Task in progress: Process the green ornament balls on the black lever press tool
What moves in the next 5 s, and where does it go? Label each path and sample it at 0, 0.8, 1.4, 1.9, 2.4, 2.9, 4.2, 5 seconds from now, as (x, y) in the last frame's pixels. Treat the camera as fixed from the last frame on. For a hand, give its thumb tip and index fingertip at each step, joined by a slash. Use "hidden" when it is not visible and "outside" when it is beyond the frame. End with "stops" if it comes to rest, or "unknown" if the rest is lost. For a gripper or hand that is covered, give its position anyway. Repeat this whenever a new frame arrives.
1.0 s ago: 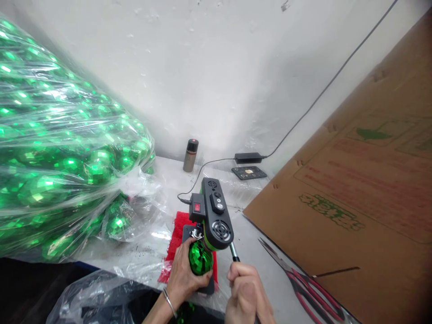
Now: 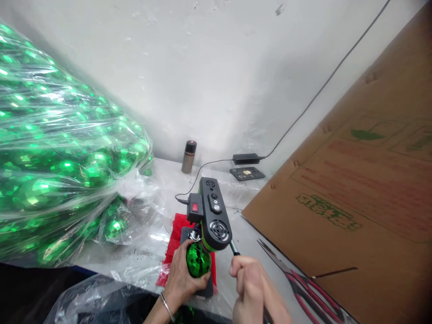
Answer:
green faceted ornament ball: hidden hidden (154, 196) (159, 240) (168, 265) (177, 263) (191, 258) (192, 259)
left hand: (203, 273)/(192, 242) (161, 266)/(171, 257) (161, 192)/(157, 195) (153, 229)/(159, 230) (166, 260)/(167, 244) (182, 269)/(174, 243) (194, 269)/(183, 243) (195, 271)/(188, 240)
right hand: (247, 263)/(233, 296) (240, 262)/(227, 285) unknown

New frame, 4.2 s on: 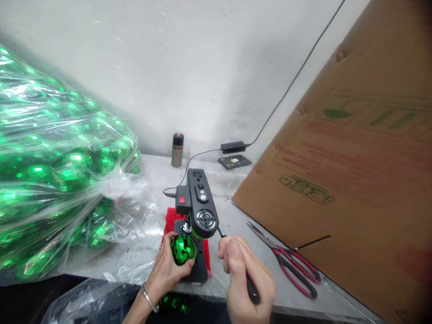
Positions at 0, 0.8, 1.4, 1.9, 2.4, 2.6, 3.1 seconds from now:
green faceted ornament ball: (184, 249) (186, 250) (192, 251) stops
black-handled press lever: (234, 253) (232, 255) (231, 258) (226, 258) stops
left hand: (188, 259)/(176, 236) (189, 260)/(180, 232) (197, 262)/(186, 234) stops
right hand: (231, 244)/(223, 272) (230, 244)/(224, 275) (232, 248)/(223, 276) (228, 259)/(215, 282) (228, 264)/(215, 287) stops

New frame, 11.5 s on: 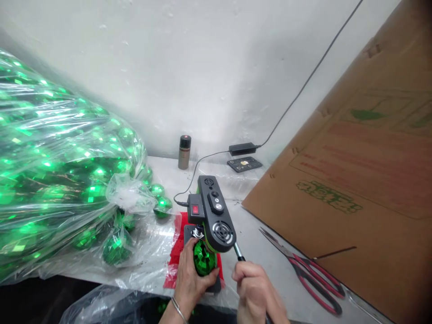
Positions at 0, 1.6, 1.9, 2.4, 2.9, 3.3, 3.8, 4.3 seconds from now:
green faceted ornament ball: (205, 257) (205, 256) (205, 257) (197, 305) hidden hidden hidden hidden
green faceted ornament ball: (163, 208) (163, 208) (163, 208) (163, 208) (164, 205) (165, 236) (182, 247) (199, 258)
left hand: (209, 266)/(194, 240) (208, 264)/(195, 239) (210, 265)/(195, 239) (189, 304)/(189, 290) (169, 203)/(156, 193) (173, 234)/(156, 220) unknown
right hand: (249, 279)/(236, 297) (248, 283)/(235, 302) (255, 283)/(239, 311) (251, 265)/(237, 289) (248, 266)/(236, 288) (246, 268)/(237, 291) (249, 261)/(242, 291) (250, 262)/(243, 293)

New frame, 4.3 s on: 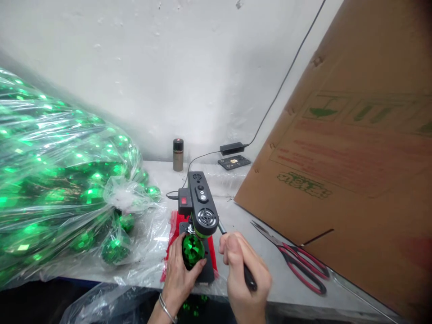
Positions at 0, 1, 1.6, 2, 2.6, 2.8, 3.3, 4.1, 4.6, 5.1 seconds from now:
left hand: (198, 256)/(183, 234) (196, 254)/(181, 233) (205, 259)/(192, 234) (204, 263)/(192, 235) (203, 262)/(191, 236) (203, 261)/(191, 235) (203, 260)/(191, 235) (204, 259)/(193, 234) (203, 259)/(193, 233) (179, 283)/(176, 265)
right hand: (229, 240)/(224, 266) (228, 244)/(219, 262) (229, 244)/(221, 263) (229, 254)/(221, 276) (230, 257)/(220, 277) (231, 256)/(221, 277) (231, 258)/(222, 280) (231, 260)/(222, 283) (230, 244)/(224, 272) (227, 247)/(219, 268)

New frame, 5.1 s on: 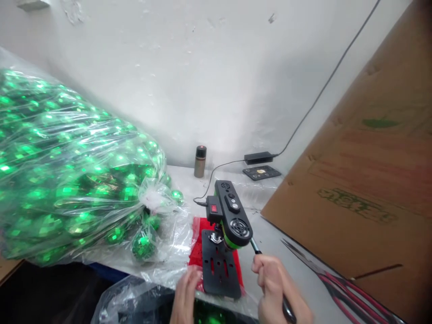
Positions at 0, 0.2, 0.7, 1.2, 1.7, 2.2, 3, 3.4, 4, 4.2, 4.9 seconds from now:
green faceted ornament ball: (153, 223) (153, 221) (171, 223) (191, 239) (214, 257) (223, 263) stops
black-handled press lever: (265, 268) (266, 269) (266, 269) (273, 262) (273, 264) (273, 266) (265, 268) stops
left hand: (201, 292)/(199, 273) (159, 227)/(162, 220) (175, 228)/(168, 215) unknown
right hand: (265, 262)/(255, 283) (264, 266)/(256, 284) (264, 266)/(258, 285) (268, 250)/(261, 275) (268, 250)/(265, 278) (268, 257)/(263, 281) (268, 272)/(256, 294) stops

